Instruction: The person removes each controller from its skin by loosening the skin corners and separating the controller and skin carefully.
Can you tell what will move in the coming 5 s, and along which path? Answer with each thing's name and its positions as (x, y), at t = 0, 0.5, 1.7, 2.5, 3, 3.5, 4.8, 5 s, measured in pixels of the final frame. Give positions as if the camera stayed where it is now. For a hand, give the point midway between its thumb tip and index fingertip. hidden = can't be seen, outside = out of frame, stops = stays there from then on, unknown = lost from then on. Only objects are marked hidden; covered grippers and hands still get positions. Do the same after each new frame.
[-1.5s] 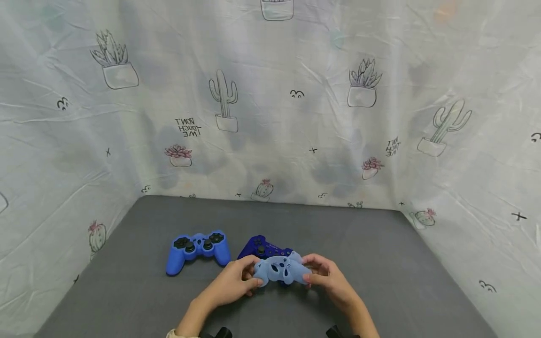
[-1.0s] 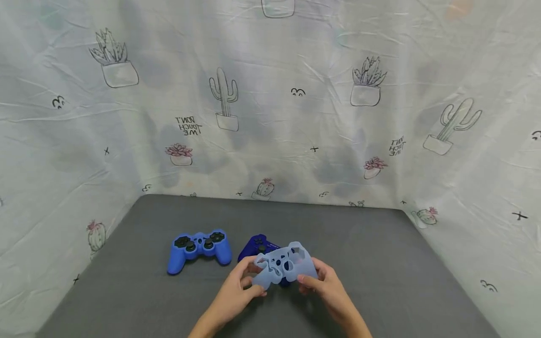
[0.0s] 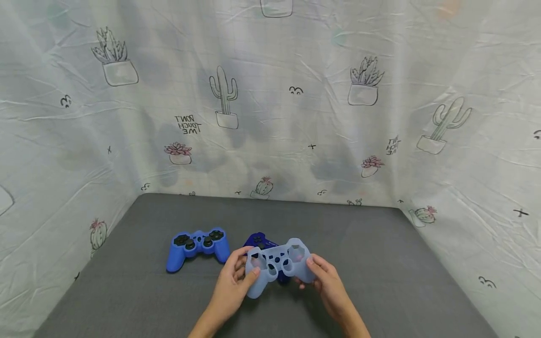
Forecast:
light blue silicone controller skin: (279, 261) (276, 258) (327, 243) (341, 245) (343, 249) stops
left hand: (254, 260) (248, 256) (300, 238) (319, 245) (320, 250) (318, 251) (269, 244) (254, 242)
right hand: (300, 263) (298, 266) (349, 253) (361, 254) (364, 257) (364, 257) (330, 257) (316, 259)

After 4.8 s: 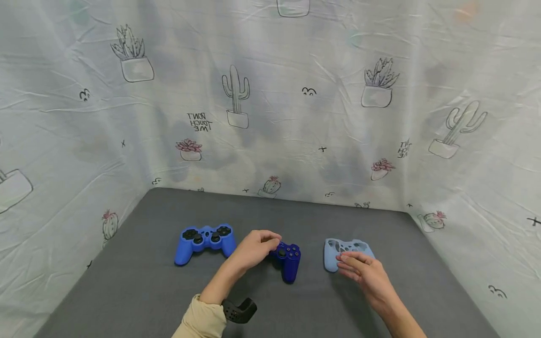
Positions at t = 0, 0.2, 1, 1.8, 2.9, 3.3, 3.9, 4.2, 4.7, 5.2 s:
dark blue game controller: (278, 251) (278, 251) (278, 251) (274, 252) (276, 252) (277, 253) (288, 242) (292, 241) stops
left hand: (278, 243) (263, 241) (244, 238) (249, 246) (254, 247) (254, 249) (262, 241) (266, 241) (267, 244) (267, 245)
right hand: (339, 258) (325, 259) (306, 265) (299, 268) (297, 265) (298, 264) (311, 246) (315, 242) (313, 246) (314, 248)

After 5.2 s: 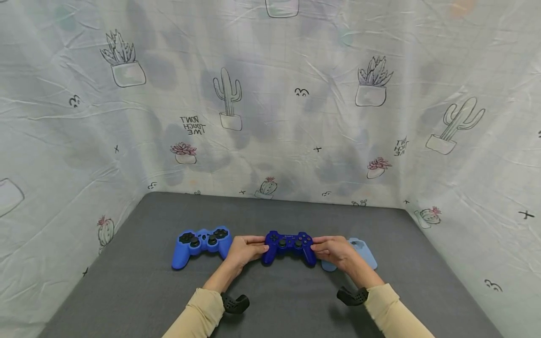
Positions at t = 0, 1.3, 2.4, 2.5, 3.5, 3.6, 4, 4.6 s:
dark blue game controller: (288, 243) (278, 253) stops
black game controller with blue silicone skin: (203, 241) (203, 241) (196, 245) (196, 245) (230, 263) (238, 267) (263, 285) (276, 289)
left hand: (264, 245) (166, 239) (166, 251) (166, 251) (198, 265) (207, 270) (231, 287) (246, 288)
right hand: (310, 247) (266, 243) (221, 255) (220, 256) (252, 281) (261, 285) (285, 297) (295, 301)

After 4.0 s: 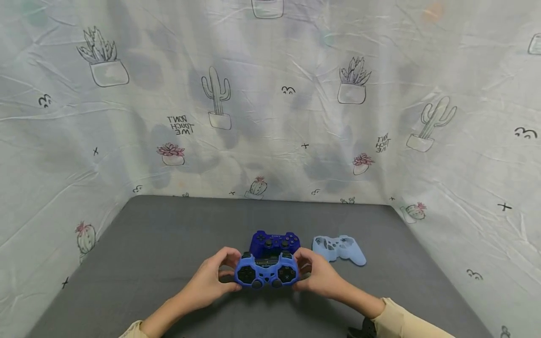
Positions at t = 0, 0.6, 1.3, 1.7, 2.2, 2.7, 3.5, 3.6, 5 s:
black game controller with blue silicone skin: (266, 272) (278, 275) stops
left hand: (237, 277) (252, 276) (264, 270) (264, 270) (268, 271) stops
right hand: (289, 280) (298, 284) (300, 282) (300, 268) (293, 270) (287, 273) stops

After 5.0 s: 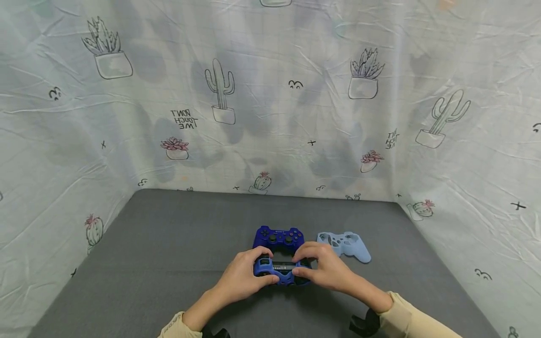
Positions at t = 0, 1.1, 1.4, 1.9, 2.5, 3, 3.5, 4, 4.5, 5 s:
left hand: (274, 270) (273, 268) (272, 269) (274, 270) (276, 274) (275, 276) stops
right hand: (290, 271) (291, 260) (293, 258) (292, 262) (293, 264) (297, 264) (305, 266) (310, 269) (319, 270) (325, 279)

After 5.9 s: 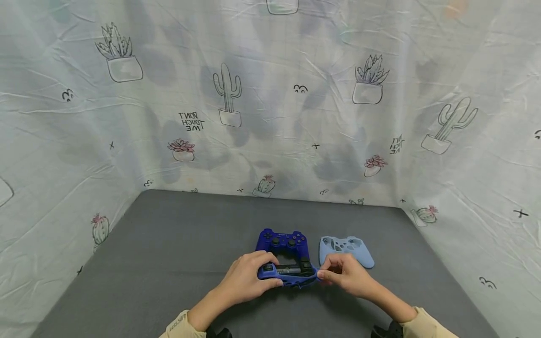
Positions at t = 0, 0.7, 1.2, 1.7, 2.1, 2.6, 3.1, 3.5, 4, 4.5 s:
right hand: (319, 280) (314, 269) (298, 270) (294, 272) (294, 276) stops

